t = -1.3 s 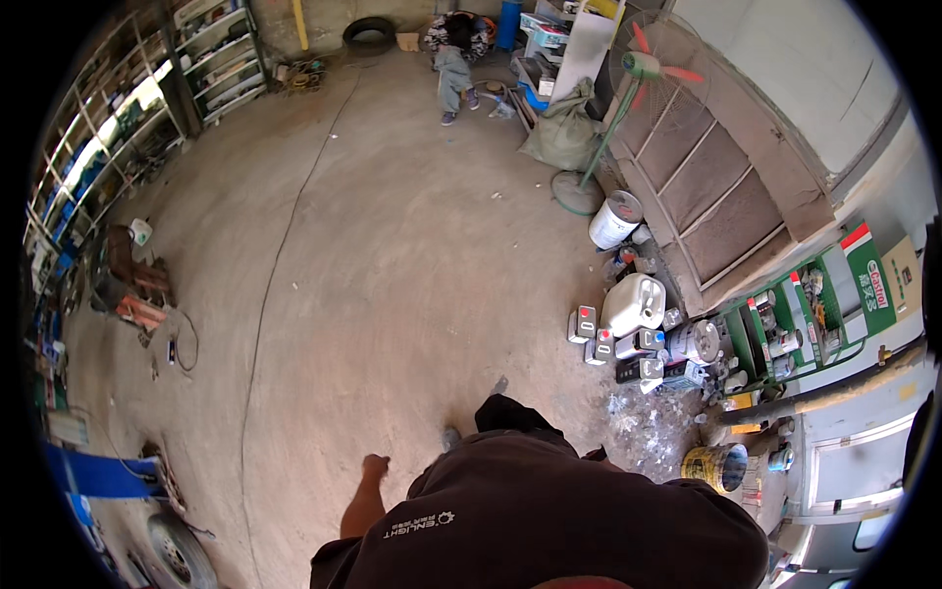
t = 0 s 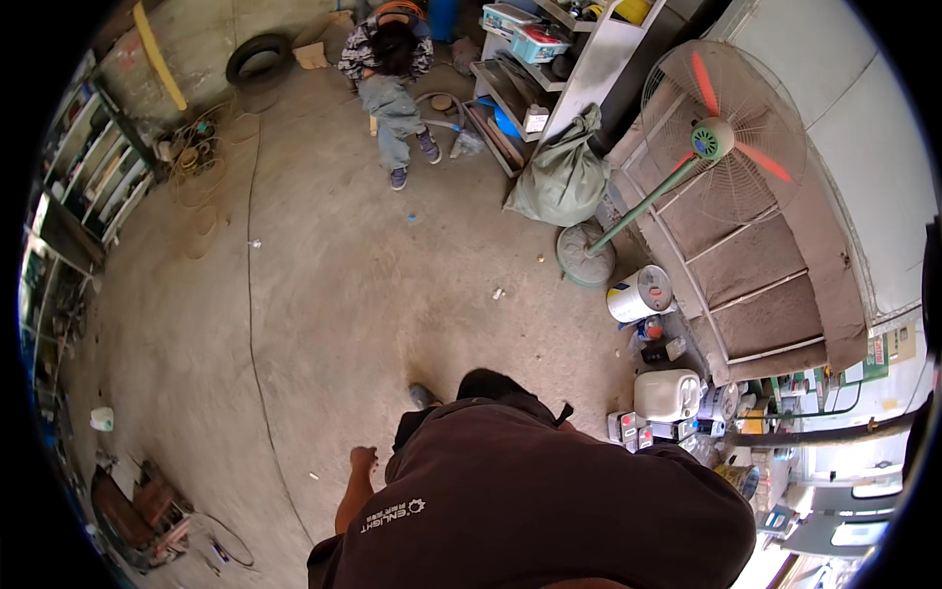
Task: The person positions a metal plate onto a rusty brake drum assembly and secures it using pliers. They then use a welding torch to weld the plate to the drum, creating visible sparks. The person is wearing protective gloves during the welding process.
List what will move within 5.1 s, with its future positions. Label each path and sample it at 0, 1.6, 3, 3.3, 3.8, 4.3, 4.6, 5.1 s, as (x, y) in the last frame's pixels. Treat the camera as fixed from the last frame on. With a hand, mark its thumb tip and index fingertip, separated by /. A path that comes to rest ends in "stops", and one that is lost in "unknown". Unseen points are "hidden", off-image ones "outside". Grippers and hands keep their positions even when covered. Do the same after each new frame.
left hand: (384, 452)/(381, 457) (261, 248)/(262, 254) (261, 235)/(265, 240) (233, 246)/(236, 253) (169, 257)/(172, 260) (140, 265)/(144, 269) (138, 279)/(141, 283) (109, 295)/(113, 300)
right hand: (550, 430)/(548, 431) (414, 220)/(417, 224) (263, 111)/(275, 112) (249, 155)/(257, 154) (212, 154)/(215, 154) (161, 171)/(166, 170) (162, 168)/(166, 167) (155, 187)/(158, 188)

